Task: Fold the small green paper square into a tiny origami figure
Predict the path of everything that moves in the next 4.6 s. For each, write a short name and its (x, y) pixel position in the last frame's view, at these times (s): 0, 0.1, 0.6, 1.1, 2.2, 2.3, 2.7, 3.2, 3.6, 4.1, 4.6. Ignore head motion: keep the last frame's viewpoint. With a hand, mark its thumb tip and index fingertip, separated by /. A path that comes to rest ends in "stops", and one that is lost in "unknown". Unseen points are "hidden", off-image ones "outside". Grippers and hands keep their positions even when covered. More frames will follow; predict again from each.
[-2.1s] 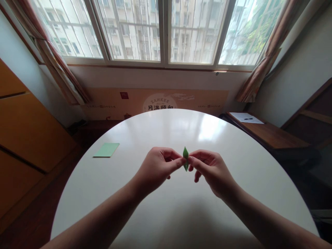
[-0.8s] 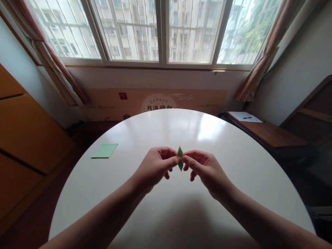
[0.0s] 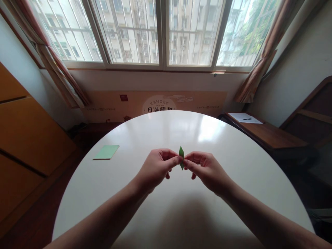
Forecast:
left hand: (183, 160)/(182, 163) (183, 159)/(183, 163) (183, 159)/(182, 162) (178, 159)/(179, 162) (183, 158)/(183, 160) (183, 157)/(182, 160) (182, 161)/(182, 161) (180, 159)/(180, 159) (181, 158)/(180, 152) (179, 158)/(182, 155) (176, 158)/(180, 157)
right hand: (181, 162)/(180, 164) (182, 161)/(180, 164) (182, 159)/(179, 161) (182, 161)/(179, 154) (184, 160)/(190, 157) (183, 159)/(187, 157) (182, 162)/(184, 158) (185, 162)/(180, 153) (186, 159)/(180, 152) (183, 158)/(179, 155) (180, 162)/(177, 158)

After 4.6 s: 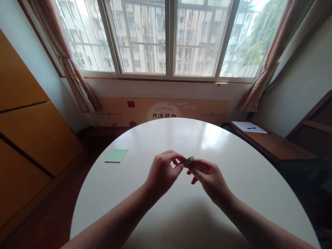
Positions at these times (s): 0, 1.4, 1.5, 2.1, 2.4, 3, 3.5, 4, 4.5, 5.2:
left hand: (183, 163)/(187, 163) (186, 164)/(187, 164) (186, 164)/(188, 163) (184, 164)/(188, 164) (185, 164)/(189, 163) (186, 164)/(188, 165) (186, 164)/(186, 167) (192, 166)/(188, 170) (195, 170)/(190, 172) (194, 169)/(189, 171)
right hand: (187, 167)/(184, 164) (189, 166)/(185, 164) (188, 167)/(185, 164) (189, 168)/(187, 166) (188, 168)/(186, 165) (188, 168)/(186, 166) (188, 168)/(185, 163) (190, 165)/(187, 167) (192, 164)/(190, 170) (191, 167)/(188, 166)

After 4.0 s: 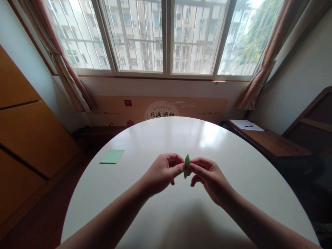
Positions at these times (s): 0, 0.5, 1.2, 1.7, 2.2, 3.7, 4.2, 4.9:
folded green origami paper: (187, 166) (188, 168) (188, 168) (189, 167) (190, 165) (190, 159) (190, 162) (191, 162)
left hand: (191, 167)/(187, 171) (194, 171)/(189, 173) (193, 170)/(188, 172) (190, 169)/(189, 171) (193, 170)/(191, 171) (195, 167)/(193, 166) (192, 166)/(191, 165) (190, 164)/(191, 160)
right hand: (189, 166)/(186, 167) (191, 165)/(189, 171) (190, 167)/(187, 166) (191, 170)/(189, 153) (192, 169)/(190, 153) (192, 168)/(193, 164) (191, 166)/(188, 161) (191, 165)/(187, 166)

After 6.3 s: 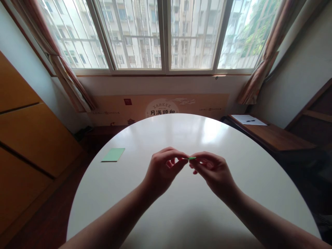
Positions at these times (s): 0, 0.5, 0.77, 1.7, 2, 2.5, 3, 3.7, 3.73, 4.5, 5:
folded green origami paper: (191, 159) (189, 161) (188, 161) (190, 160) (188, 161) (187, 166) (189, 173) (186, 174) (187, 174) (188, 171) (188, 171)
left hand: (187, 161)/(189, 160) (184, 161)/(189, 159) (187, 161)/(184, 161) (189, 161)/(188, 159) (188, 161)/(187, 163) (187, 162)/(189, 161) (188, 165)/(187, 166) (185, 166)/(184, 169) (185, 166)/(184, 169) (184, 163)/(185, 166) (186, 163)/(185, 166)
right hand: (189, 165)/(189, 160) (190, 163)/(189, 159) (188, 164)/(197, 160) (188, 161)/(186, 163) (188, 161)/(187, 163) (187, 164)/(185, 166) (186, 167)/(188, 172) (184, 169)/(184, 172) stops

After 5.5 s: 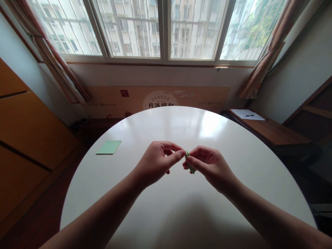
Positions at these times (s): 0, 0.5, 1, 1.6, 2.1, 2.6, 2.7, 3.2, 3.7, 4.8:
right hand: (186, 159)/(186, 161) (189, 156)/(187, 159) (187, 157)/(187, 159) (186, 158)/(187, 161) (183, 160)/(186, 161) (184, 160)/(187, 163) (184, 160)/(186, 163) (186, 157)/(188, 161) (185, 159)/(185, 161) (190, 152)/(185, 161)

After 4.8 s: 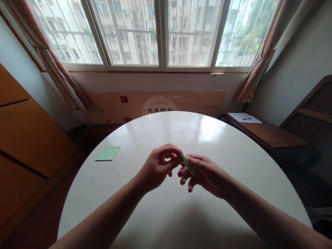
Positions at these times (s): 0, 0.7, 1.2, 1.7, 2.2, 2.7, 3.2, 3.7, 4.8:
left hand: (185, 158)/(183, 160) (185, 159)/(184, 161) (182, 159)/(183, 161) (177, 154)/(178, 155) (183, 158)/(183, 163) (182, 158)/(183, 162) (184, 159)/(183, 162) (183, 158)/(182, 160) (181, 155)/(180, 160)
right hand: (186, 157)/(181, 167) (185, 160)/(184, 166) (182, 163)/(181, 165) (180, 166)/(185, 172) (182, 163)/(185, 169) (181, 162)/(181, 168) (180, 166)/(182, 170) stops

